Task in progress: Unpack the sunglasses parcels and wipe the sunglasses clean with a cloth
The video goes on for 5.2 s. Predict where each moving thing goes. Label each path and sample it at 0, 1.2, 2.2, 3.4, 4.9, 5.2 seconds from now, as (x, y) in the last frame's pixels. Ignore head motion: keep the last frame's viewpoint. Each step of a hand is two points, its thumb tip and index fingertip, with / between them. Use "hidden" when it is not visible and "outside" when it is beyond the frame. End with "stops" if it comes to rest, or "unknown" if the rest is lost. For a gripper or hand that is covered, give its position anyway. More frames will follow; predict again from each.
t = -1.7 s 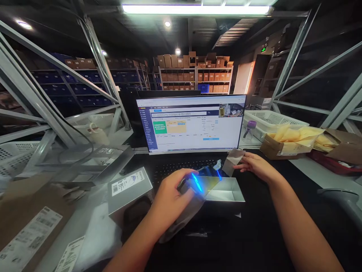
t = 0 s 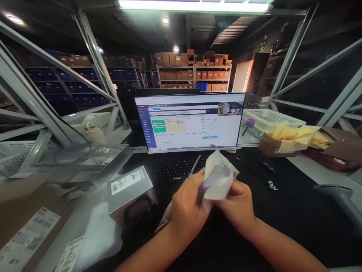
sunglasses with tinted lens and grey arms: (210, 180) (208, 174) (209, 185) (200, 171) (222, 186) (215, 186)
light grey cleaning cloth: (219, 175) (218, 181) (241, 176) (238, 169) (233, 187) (225, 199)
left hand: (209, 191)/(208, 173) (202, 189)/(207, 173) (194, 191)/(203, 171) (192, 182)/(196, 163) (207, 195)/(210, 172) (205, 194)/(210, 175)
right hand: (207, 192)/(213, 195) (214, 184)/(232, 191) (244, 183)/(235, 173) (243, 158)/(238, 150) (223, 176)/(221, 172) (212, 186)/(215, 177)

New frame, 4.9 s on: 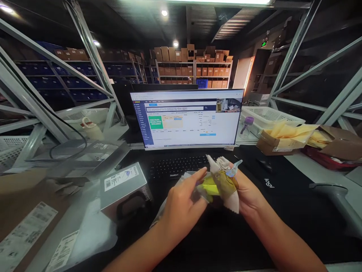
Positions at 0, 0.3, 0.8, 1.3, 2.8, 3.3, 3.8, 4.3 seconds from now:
sunglasses with tinted lens and grey arms: (216, 184) (209, 184) (208, 181) (204, 182) (197, 189) (195, 196) (197, 194) (205, 176)
light grey cleaning cloth: (226, 185) (218, 197) (222, 201) (215, 208) (210, 177) (206, 201) (203, 199) (209, 185)
left hand: (201, 193)/(205, 169) (199, 192)/(205, 172) (197, 189)/(200, 167) (192, 187)/(196, 165) (188, 189)/(199, 176) (186, 188)/(197, 177) (193, 183)/(199, 169) (203, 191)/(197, 171)
right hand: (217, 174)/(215, 170) (205, 184)/(210, 175) (209, 188)/(210, 176) (209, 195)/(216, 182) (210, 188)/(217, 189) (209, 198)/(221, 199) (206, 193)/(222, 202) (206, 186)/(225, 197)

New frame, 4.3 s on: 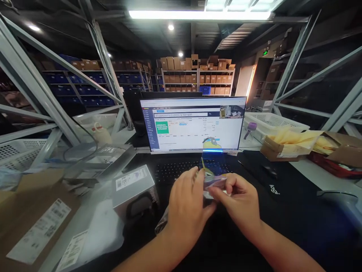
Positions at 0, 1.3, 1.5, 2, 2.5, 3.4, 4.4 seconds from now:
sunglasses with tinted lens and grey arms: (210, 178) (212, 178) (215, 179) (203, 169) (212, 182) (200, 176) (205, 174)
light grey cleaning cloth: (214, 187) (218, 177) (220, 175) (224, 193) (249, 159) (210, 176) (217, 193)
left hand: (208, 193)/(203, 173) (205, 187)/(206, 184) (204, 188)/(206, 187) (204, 183)/(202, 178) (205, 188)/(203, 185) (207, 187)/(209, 185) (206, 184)/(203, 180)
right hand: (211, 187)/(229, 198) (222, 182)/(232, 176) (232, 170)/(235, 170) (229, 182)/(234, 176) (260, 166)/(259, 153) (213, 190)/(204, 173) (224, 173)/(216, 169)

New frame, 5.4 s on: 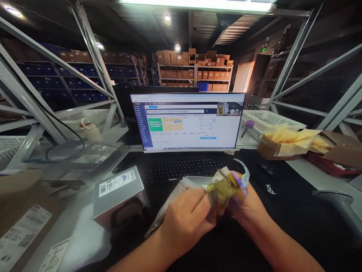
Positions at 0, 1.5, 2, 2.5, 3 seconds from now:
sunglasses with tinted lens and grey arms: (222, 189) (212, 184) (204, 180) stops
light grey cleaning cloth: (225, 187) (228, 194) (210, 211) (232, 172) (236, 178)
left hand: (211, 205)/(211, 207) (194, 201)/(199, 204) (187, 198)/(193, 198) (195, 189)/(195, 188) (192, 192)/(194, 188)
right hand: (219, 187)/(220, 185) (225, 178)/(221, 174) (213, 200)/(213, 217) (239, 169)/(239, 169) (228, 180)/(233, 182)

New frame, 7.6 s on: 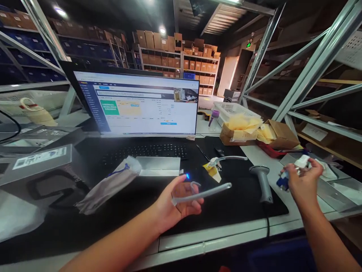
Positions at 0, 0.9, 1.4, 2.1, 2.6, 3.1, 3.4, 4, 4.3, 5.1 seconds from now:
sunglasses with tinted lens and grey arms: (199, 176) (200, 181) (199, 176) (192, 168) (192, 171) (186, 174) (174, 162) (168, 154) (169, 151) (166, 150)
light grey cleaning cloth: (214, 168) (209, 165) (211, 164) (212, 165) (210, 173) (205, 173) (191, 158) (182, 137) (183, 137) (191, 140)
small clear spray bottle with blue end: (290, 175) (221, 192) (292, 171) (283, 170) stops
left hand: (186, 176)/(197, 190) (192, 178)/(201, 191) (189, 173)/(196, 184) (181, 166)/(188, 177) (185, 171)/(191, 185) (189, 175)/(191, 194) (178, 164)/(181, 181) (166, 151)/(173, 169) stops
right hand: (275, 170)/(298, 161) (221, 200)/(219, 178) (287, 166)/(308, 162) (214, 154)/(216, 154) (205, 183)/(195, 176) (199, 181)/(187, 173) (185, 166)/(174, 161) (179, 147)/(170, 147) (179, 147)/(170, 146) (184, 146)/(176, 142)

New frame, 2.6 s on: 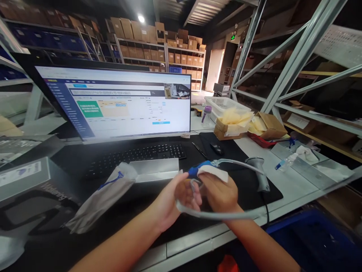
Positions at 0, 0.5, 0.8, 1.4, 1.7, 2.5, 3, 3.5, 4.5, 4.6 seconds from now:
sunglasses with tinted lens and grey arms: (195, 173) (190, 177) (177, 166) (169, 157) (170, 155) (166, 154) (162, 149) (160, 150) (167, 157) (163, 156)
light grey cleaning cloth: (214, 173) (211, 174) (195, 160) (182, 139) (183, 138) (192, 140) (194, 139) (180, 142) (184, 135) (177, 139)
left hand: (188, 173)/(196, 188) (193, 178)/(197, 196) (181, 167)/(185, 185) (167, 155)/(176, 173) (167, 153)/(176, 171) (168, 155)/(175, 170) (161, 154)/(170, 170) (163, 153)/(172, 169) (169, 156)/(175, 171) (167, 156)/(174, 172)
right hand: (209, 183)/(199, 178) (205, 183)/(192, 177) (189, 169)/(176, 165) (180, 149)/(170, 150) (180, 149)/(169, 149) (185, 147)/(175, 145) (185, 147)/(175, 141) (179, 149)/(169, 148) (181, 148)/(172, 145) (176, 152)/(166, 151)

